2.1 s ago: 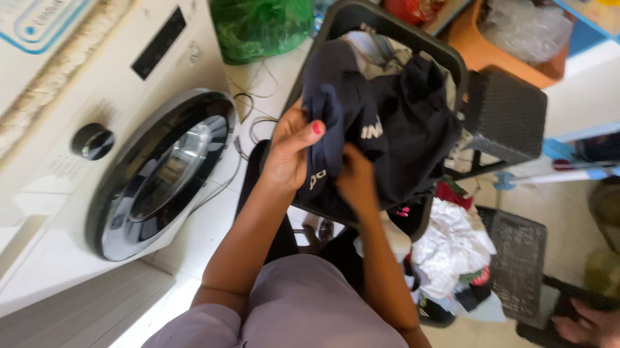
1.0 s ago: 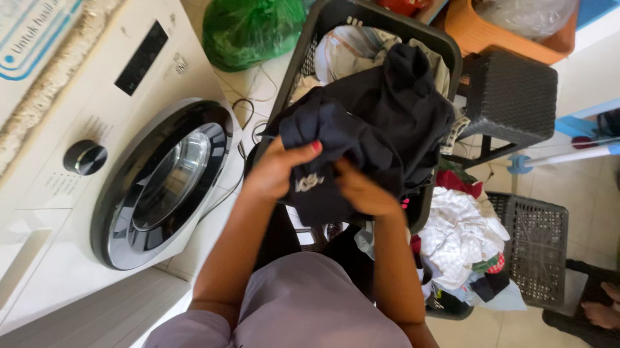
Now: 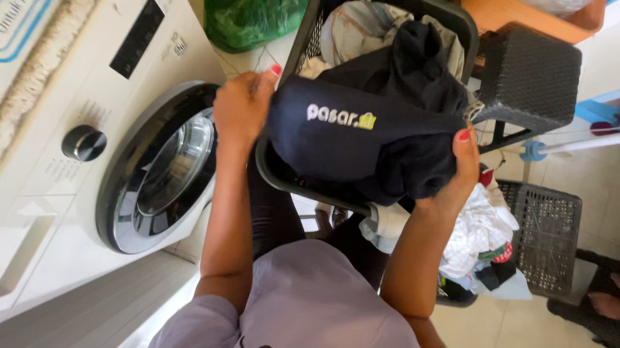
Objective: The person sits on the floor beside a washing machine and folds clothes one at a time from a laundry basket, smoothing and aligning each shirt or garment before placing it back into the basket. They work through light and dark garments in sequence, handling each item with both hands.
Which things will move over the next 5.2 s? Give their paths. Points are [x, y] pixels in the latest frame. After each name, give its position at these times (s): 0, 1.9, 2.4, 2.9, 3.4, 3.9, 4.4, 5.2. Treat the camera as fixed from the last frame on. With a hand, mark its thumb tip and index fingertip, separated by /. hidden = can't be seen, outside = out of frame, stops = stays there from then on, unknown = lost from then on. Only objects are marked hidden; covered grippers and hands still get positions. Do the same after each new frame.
dark navy sweatshirt with logos: [373, 126] [428, 138] [488, 215] [540, 281] [538, 291] [468, 238] stops
cream and pale blue shirt: [384, 225] [384, 225] [384, 225] [384, 225] [384, 225] [384, 225] [349, 144] [345, 125]
left hand: [291, 75]/[269, 76] [361, 176]/[367, 149] [411, 204]/[401, 128] [602, 310]/[617, 313] [418, 127]/[428, 116] [314, 141]/[319, 131] [311, 146]/[302, 124] [306, 138]/[303, 122]
right hand: [461, 142]/[453, 117] [505, 233]/[534, 211] unknown

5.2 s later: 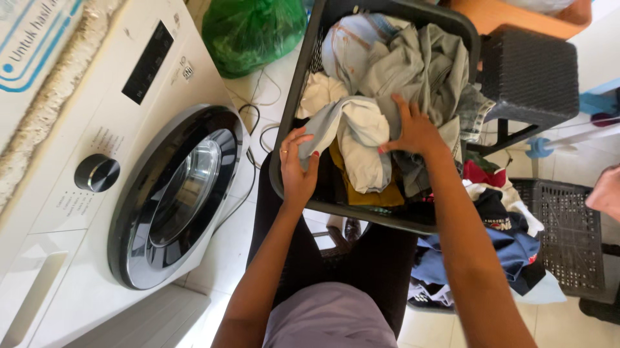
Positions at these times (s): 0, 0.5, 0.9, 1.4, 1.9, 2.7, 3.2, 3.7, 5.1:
grey-green trousers: [421, 82] [400, 105] [333, 96] [298, 118] [367, 91] [283, 159] [395, 147] [551, 244] [507, 199]
cream and pale blue shirt: [356, 135] [369, 175] [369, 175] [369, 175] [369, 175] [369, 175] [369, 175] [369, 175] [376, 82]
left hand: [316, 153]/[311, 137] [333, 152]/[332, 133] [242, 106]/[246, 86] [235, 59]/[247, 18] [360, 130]/[292, 28] [255, 168]/[246, 151] [365, 179]/[353, 136] [413, 191]/[428, 169] [269, 83]/[261, 64]
right hand: [381, 149]/[399, 93] [342, 187]/[336, 175] [422, 108]/[437, 95] [329, 125]/[333, 118] [410, 32]/outside [381, 138]/[390, 74] [409, 179]/[434, 146] [553, 252]/[608, 263] [499, 144]/[510, 132]

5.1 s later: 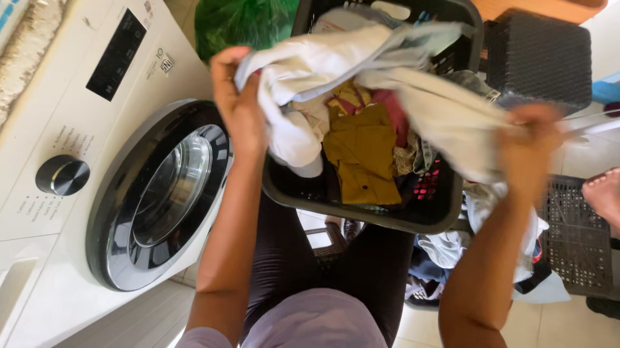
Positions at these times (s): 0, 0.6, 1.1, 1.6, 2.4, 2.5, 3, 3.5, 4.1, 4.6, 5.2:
cream and pale blue shirt: [368, 72] [448, 179] [480, 169] [602, 245] [502, 227] stops
light blue denim garment: [344, 21] [361, 100] [511, 275] [560, 332] [479, 269] stops
mustard yellow garment: [362, 155] [362, 155] [362, 155] [362, 155] [362, 155] [362, 155] [363, 153] outside [366, 90] [366, 128] [492, 27]
left hand: [258, 75]/[248, 55] [419, 186]/[422, 145] [442, 125]/[418, 64] [390, 148]/[375, 109] [324, 149]/[323, 129] [321, 151]/[321, 131] [357, 136]/[357, 120] [362, 44]/[343, 47] [345, 138]/[343, 140] [315, 139]/[311, 116] [298, 48]/[294, 36]
right hand: [504, 137]/[516, 125] [478, 224]/[507, 206] [491, 202]/[529, 175] [573, 277]/outside [429, 164]/[446, 138] [404, 147]/[425, 104] [361, 170]/[365, 141] [417, 131]/[449, 117] [443, 114]/[446, 108] [433, 181]/[431, 175] outside

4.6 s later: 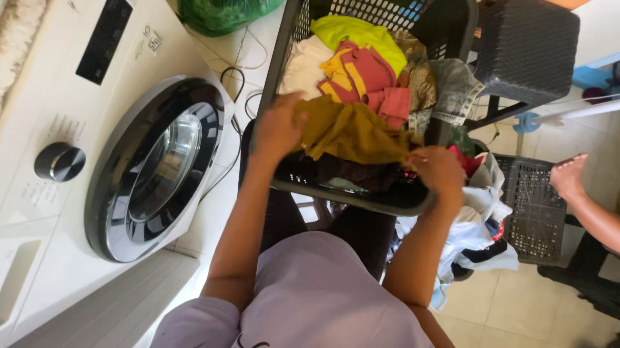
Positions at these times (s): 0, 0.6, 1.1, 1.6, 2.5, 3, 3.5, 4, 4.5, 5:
mustard yellow garment: [354, 133] [446, 81] [353, 125] [334, 51] [337, 120] [354, 103] [353, 115] [367, 119] [362, 147] [412, 139]
left hand: [305, 118]/[301, 94] [290, 25]/[286, 12] [350, 108]/[354, 95] [321, 52]/[316, 28] [332, 83]/[348, 74] [337, 88]/[357, 76] [355, 118]/[365, 100] [373, 135]/[366, 115] [356, 115]/[362, 112] [384, 136]/[378, 118]
right hand: [415, 163]/[414, 157] [603, 171]/[607, 165] [341, 164]/[367, 123] [329, 168]/[360, 103] [346, 136]/[356, 128] [376, 120]/[378, 115] [374, 121]/[378, 121] [389, 122]/[414, 121] [397, 118]/[410, 125] [462, 94]/[482, 93]

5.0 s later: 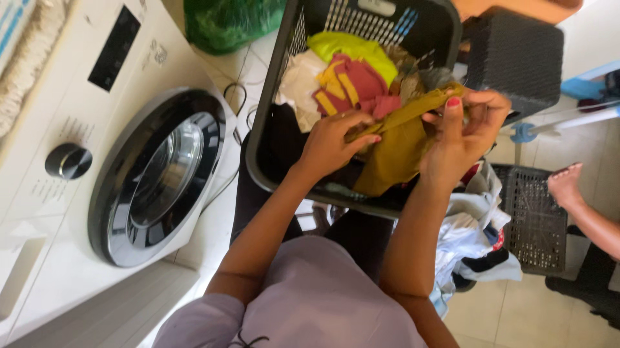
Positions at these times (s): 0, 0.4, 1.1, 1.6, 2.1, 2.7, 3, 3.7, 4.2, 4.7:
mustard yellow garment: [402, 140] [327, 146] [334, 137] [354, 143] [346, 133] [338, 139] [344, 150] [344, 139] [348, 145] [345, 153]
left hand: [378, 141]/[372, 125] [357, 130]/[361, 127] [364, 146]/[363, 130] [345, 123]/[334, 102] [347, 122]/[345, 111] [362, 134]/[357, 131] [350, 130]/[352, 116] [317, 111]/[322, 99] [359, 134]/[359, 124] [362, 142]/[364, 135]
right hand: [449, 98]/[468, 97] [370, 130]/[374, 132] [380, 141]/[381, 142] [411, 125]/[410, 125] [368, 129]/[367, 131] [373, 125]/[373, 125] [370, 138]/[370, 136] [413, 131]/[411, 132] [375, 130]/[388, 126] [382, 139]/[382, 139]

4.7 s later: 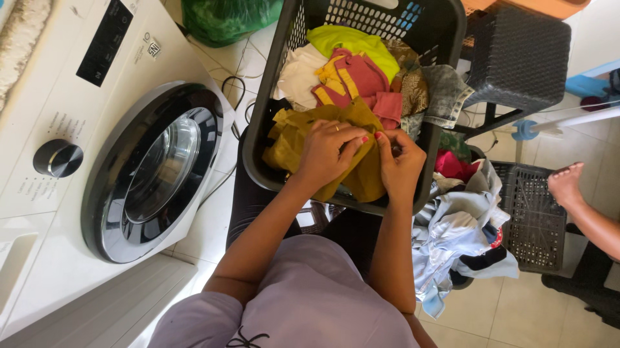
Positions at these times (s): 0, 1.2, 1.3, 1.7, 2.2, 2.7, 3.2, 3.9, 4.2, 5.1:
mustard yellow garment: [344, 150] [375, 158] [373, 162] [410, 197] [384, 86] [325, 128] [355, 150] [348, 125] [346, 134] [344, 134]
left hand: [361, 139]/[364, 133] [238, 143]/[236, 127] [258, 142]/[244, 120] [312, 117]/[307, 115] [330, 133]/[325, 122] [267, 139]/[260, 123] [347, 140]/[325, 80] [336, 130]/[324, 103] [331, 128]/[337, 115] [338, 123]/[337, 122]
right hand: [381, 136]/[382, 136] [539, 169]/[540, 159] [532, 172]/[524, 166] [619, 236]/[616, 211] [427, 159]/[467, 124] [332, 164]/[345, 145] [372, 153]/[382, 135] [334, 142]/[335, 140] [340, 149]/[345, 141] [322, 160]/[320, 151]

